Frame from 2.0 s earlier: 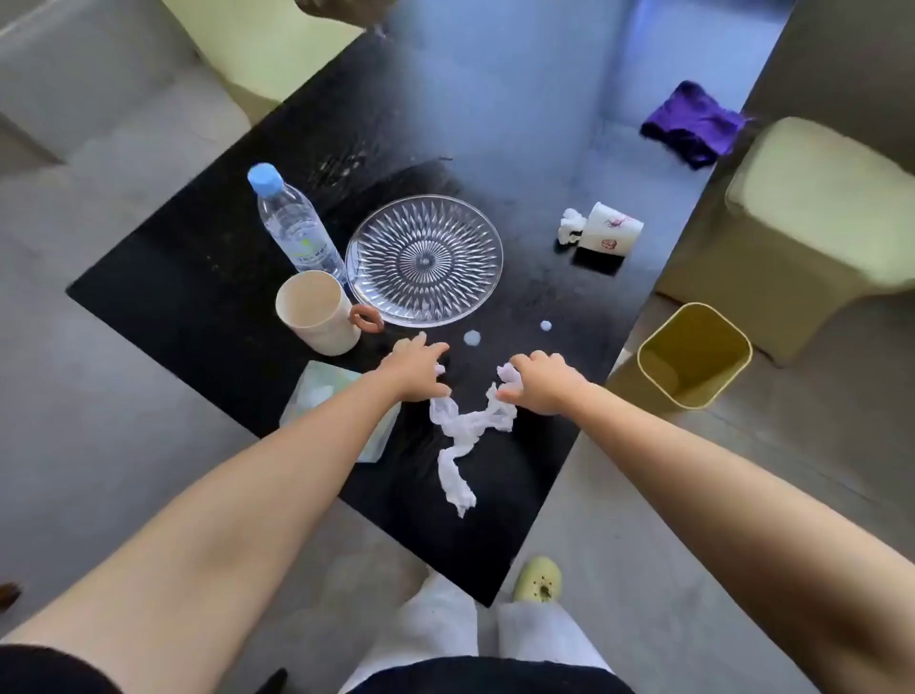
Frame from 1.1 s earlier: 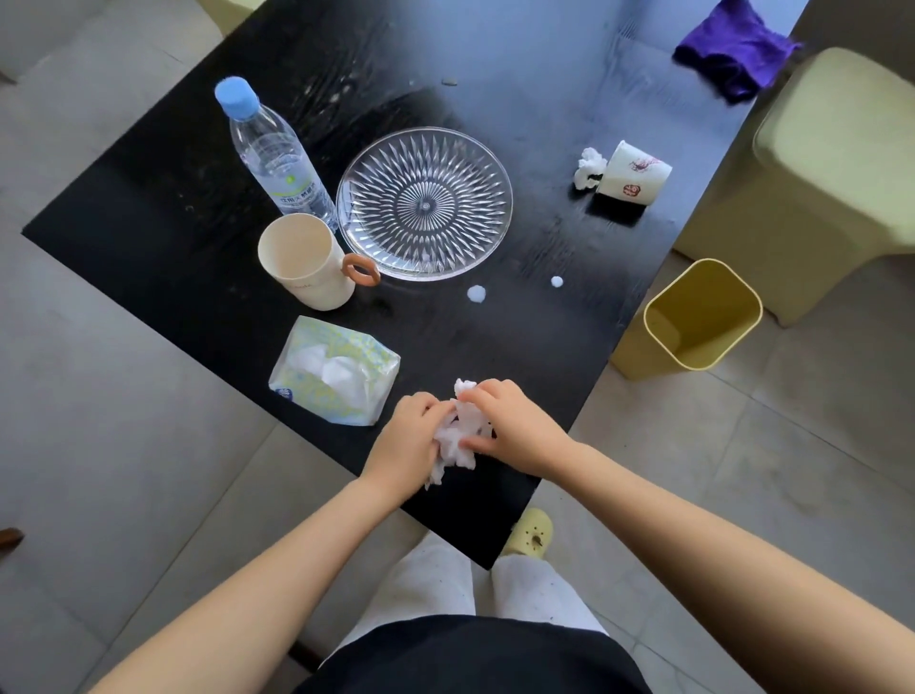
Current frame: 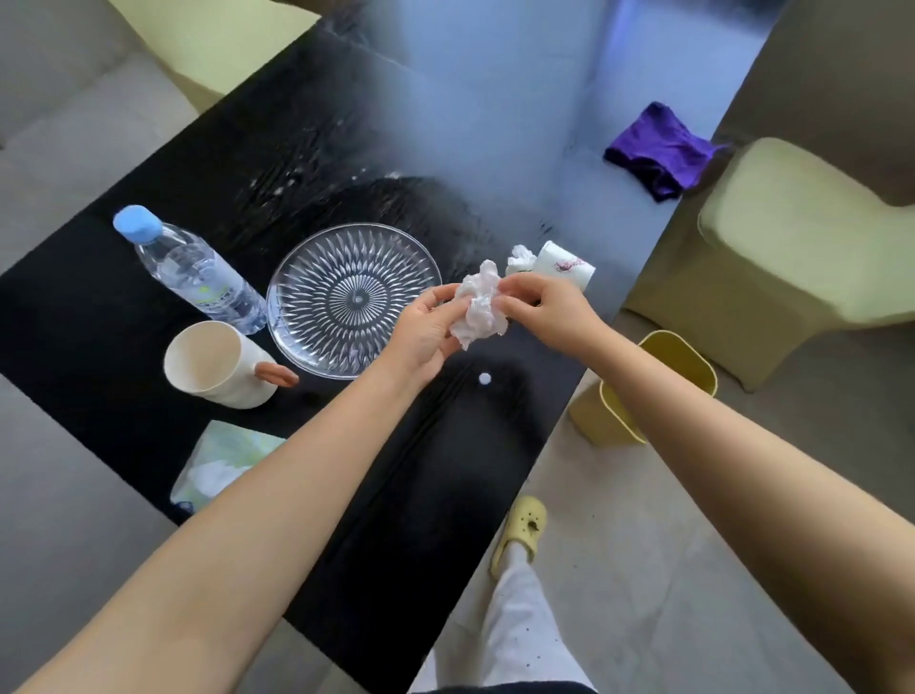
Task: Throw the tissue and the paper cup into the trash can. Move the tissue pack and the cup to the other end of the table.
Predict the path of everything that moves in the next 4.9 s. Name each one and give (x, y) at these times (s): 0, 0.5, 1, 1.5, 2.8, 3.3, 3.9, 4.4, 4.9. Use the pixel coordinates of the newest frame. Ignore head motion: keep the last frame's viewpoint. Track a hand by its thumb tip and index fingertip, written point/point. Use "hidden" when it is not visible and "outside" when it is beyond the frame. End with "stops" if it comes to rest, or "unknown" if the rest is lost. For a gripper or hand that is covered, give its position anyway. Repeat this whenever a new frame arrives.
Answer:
crumpled white tissue: (479, 305) (530, 248) (548, 249) (654, 211) (707, 316) (685, 335) (685, 335) hidden hidden
white paper cup with red print: (565, 268) (544, 270) (559, 273) (597, 279) (665, 368) (619, 401) stops
left hand: (471, 296)/(466, 290) (519, 258)/(505, 229) (527, 260)/(528, 250) (607, 234)/(593, 258) (652, 250)/(643, 219) (653, 249)/(643, 214) (652, 250)/(642, 217) (609, 272)/(594, 261) (365, 359)/(360, 343)
right hand: (497, 297)/(491, 288) (546, 292)/(560, 258) (564, 287)/(561, 264) (593, 283)/(600, 250) (681, 351)/(691, 345) (641, 387)/(655, 383) (648, 345)/(655, 339) (647, 276)/(648, 279) (413, 310)/(438, 306)

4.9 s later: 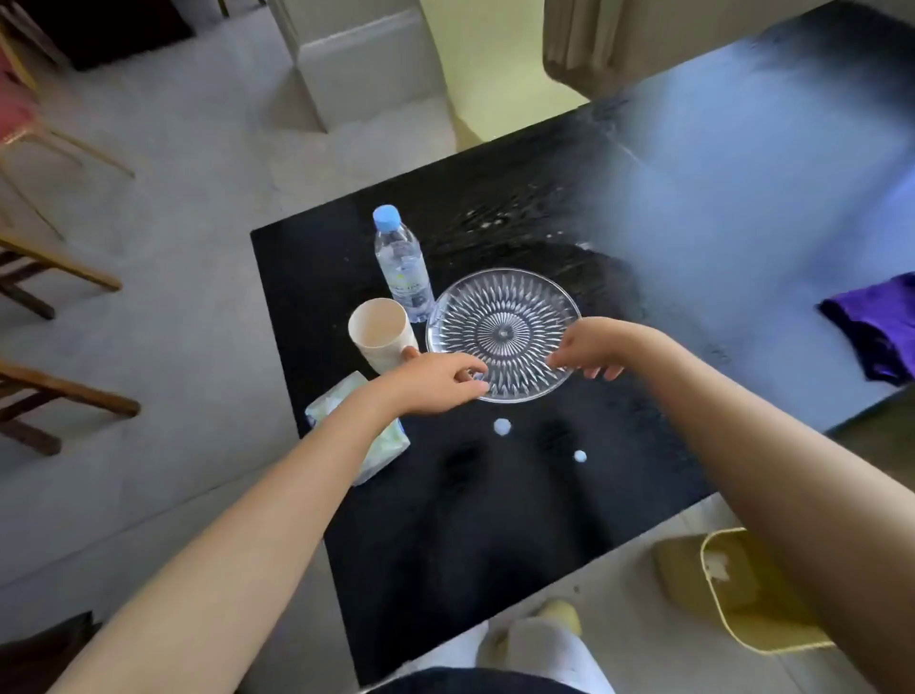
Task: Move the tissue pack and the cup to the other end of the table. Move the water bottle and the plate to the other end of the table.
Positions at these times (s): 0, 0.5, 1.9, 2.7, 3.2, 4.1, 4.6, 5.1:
pale green tissue pack: (360, 426) (364, 428) (544, 317) (718, 194) (731, 179) (739, 180) stops
cream mug with brown handle: (383, 335) (383, 335) (627, 269) (847, 164) (835, 173) stops
left hand: (487, 382)/(488, 368) (348, 415)/(323, 386) (510, 305)/(507, 299) (692, 201)/(681, 202) (704, 180)/(681, 191) (661, 219)/(647, 231) (506, 324)/(496, 341) (427, 268)/(380, 250)
right hand: (545, 363)/(568, 370) (397, 355)/(423, 373) (682, 288)/(691, 310) (881, 179)/(879, 208) (854, 190)/(853, 208) (742, 232)/(770, 242) (589, 334)/(611, 332) (573, 331)/(576, 333)

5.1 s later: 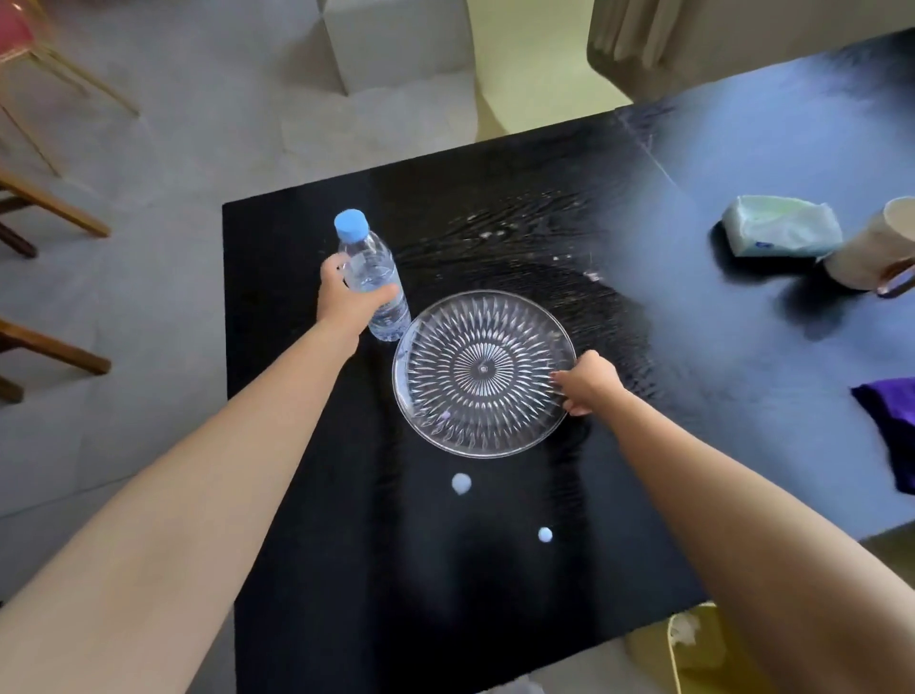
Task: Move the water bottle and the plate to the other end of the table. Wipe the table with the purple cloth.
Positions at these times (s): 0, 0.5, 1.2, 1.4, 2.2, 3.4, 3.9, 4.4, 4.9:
water bottle with blue cap: (372, 278) (492, 262) (826, 256) (840, 266) (840, 276) stops
clear patterned glass plate: (483, 372) (594, 358) outside outside outside outside outside hidden hidden
purple cloth: (891, 426) (891, 426) (891, 426) (891, 426) (891, 426) (738, 405) (540, 481) (498, 506) (467, 445)
left hand: (398, 288)/(348, 256) (521, 273)/(486, 238) (888, 267)/(841, 227) (908, 276)/(857, 237) (907, 399)/(866, 371) (794, 378)/(822, 375) (490, 497)/(507, 481) (349, 443)/(327, 413) (333, 426)/(301, 398)
right hand: (561, 380)/(564, 385) (702, 356)/(701, 356) outside outside outside (812, 413)/(793, 389) (595, 472)/(606, 461) (463, 562)/(451, 482) (427, 452)/(427, 418)

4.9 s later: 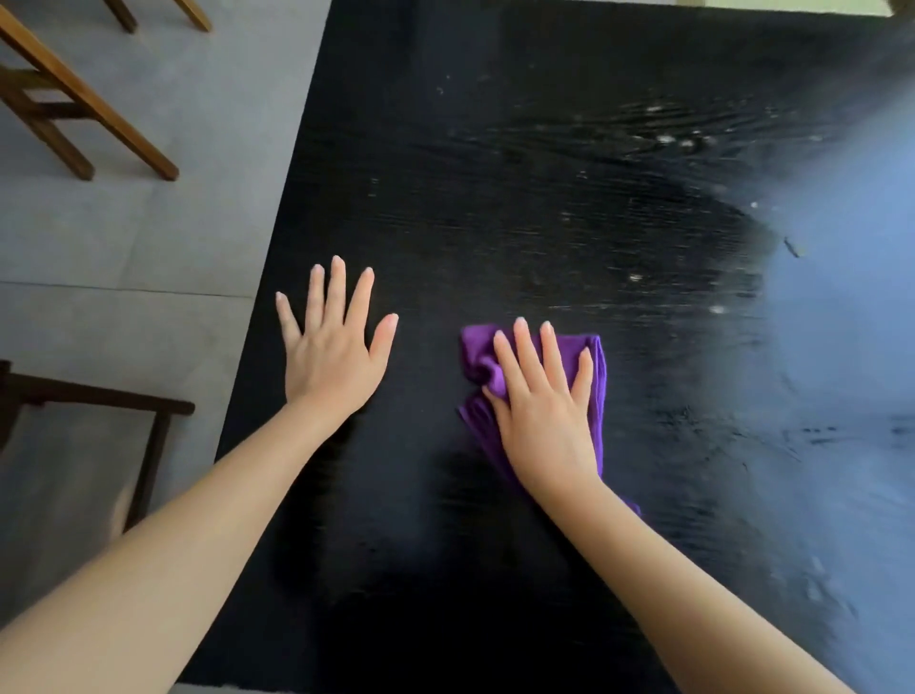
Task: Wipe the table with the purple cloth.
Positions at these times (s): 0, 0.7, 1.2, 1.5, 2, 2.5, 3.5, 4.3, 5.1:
purple cloth: (532, 401) (515, 291) (583, 398) (609, 353) (687, 255) (446, 298) (730, 475) (400, 561) (531, 619)
left hand: (388, 316)/(360, 267) (387, 318)/(362, 268) (392, 330)/(372, 272) (388, 280)/(388, 222) (389, 268)/(392, 212) (350, 360)/(346, 305) (342, 469)/(327, 392) (342, 531)/(372, 464) (601, 664)/(622, 674)
right hand: (493, 393)/(504, 351) (481, 272)/(495, 236) (543, 370)/(583, 355) (580, 314)/(618, 298) (669, 211)/(687, 213) (390, 272)/(411, 240) (698, 460)/(731, 443) (325, 585)/(384, 535) outside

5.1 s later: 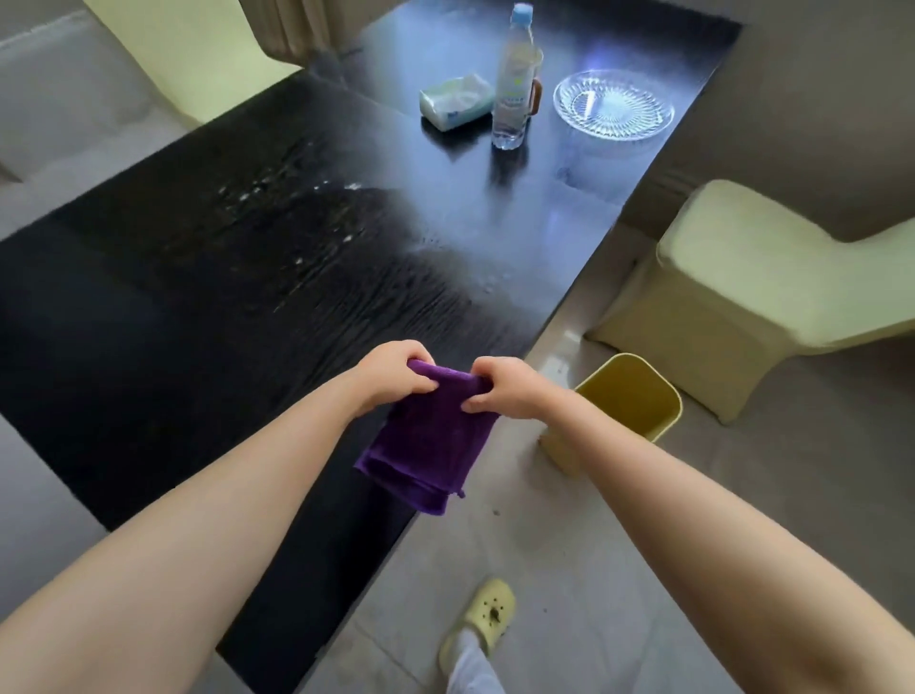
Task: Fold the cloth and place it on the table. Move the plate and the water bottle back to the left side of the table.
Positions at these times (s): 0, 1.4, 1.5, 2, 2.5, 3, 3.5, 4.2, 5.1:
water bottle with blue cap: (515, 80) (515, 80) (515, 80) (515, 80) (515, 80) (515, 80) (509, 101) (425, 118) (212, 220)
clear patterned glass plate: (613, 104) (613, 104) (613, 104) (614, 106) (620, 71) outside outside (254, 240) (163, 407)
purple cloth: (429, 434) (593, 183) (588, 189) (589, 203) stops
left hand: (431, 386)/(434, 376) (583, 152)/(575, 128) (580, 156)/(571, 134) (578, 124)/(565, 132) (589, 94)/(573, 97) outside (445, 19)/outside (287, 256)/(255, 264) (188, 432)/(195, 440)
right hand: (460, 406)/(470, 392) (631, 161)/(628, 161) (631, 165)/(630, 160) (649, 128)/(649, 142) (663, 106)/(668, 98) outside/(631, 18) (506, 62)/(515, 40) (421, 89)/(414, 66) (188, 198)/(168, 165)

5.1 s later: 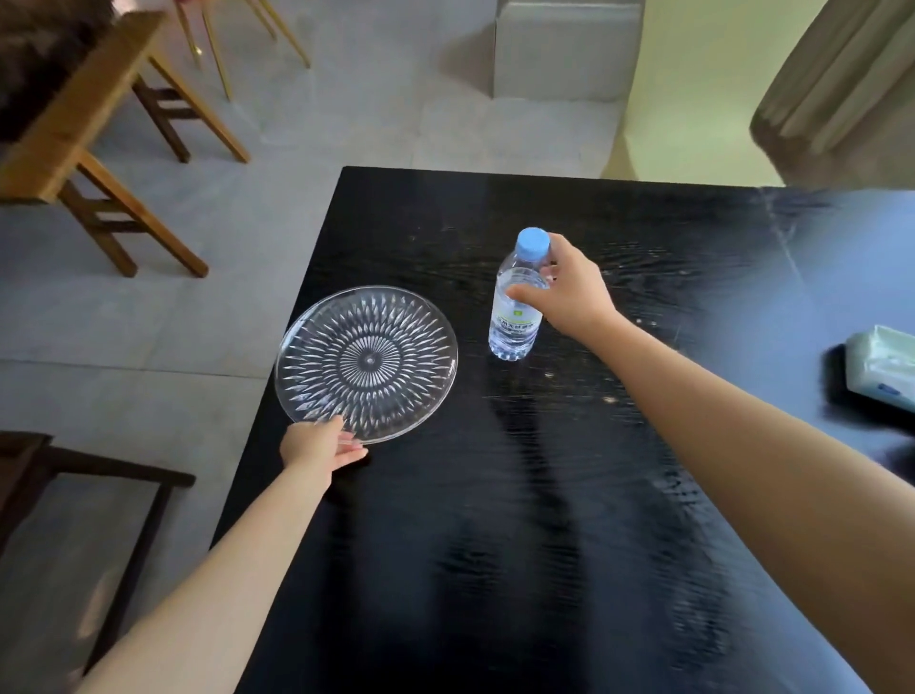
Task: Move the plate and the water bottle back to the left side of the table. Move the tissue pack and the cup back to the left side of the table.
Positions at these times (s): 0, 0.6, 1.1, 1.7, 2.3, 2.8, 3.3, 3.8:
pale green tissue pack: (882, 366) (882, 366) (882, 366) (882, 366) (904, 374) (842, 360) (592, 404) (476, 498)
cream mug with brown handle: outside outside outside outside outside outside (739, 342) (537, 370)
left hand: (342, 423)/(344, 427) (404, 412)/(398, 406) (734, 390)/(707, 370) outside/(876, 371) (856, 379)/(838, 368) (807, 367)/(786, 352) (560, 434)/(553, 418) (429, 533)/(430, 517)
right hand: (510, 286)/(529, 244) (538, 321)/(575, 276) (811, 405)/(817, 418) outside outside outside (792, 392)/(788, 416) (585, 408)/(596, 427)

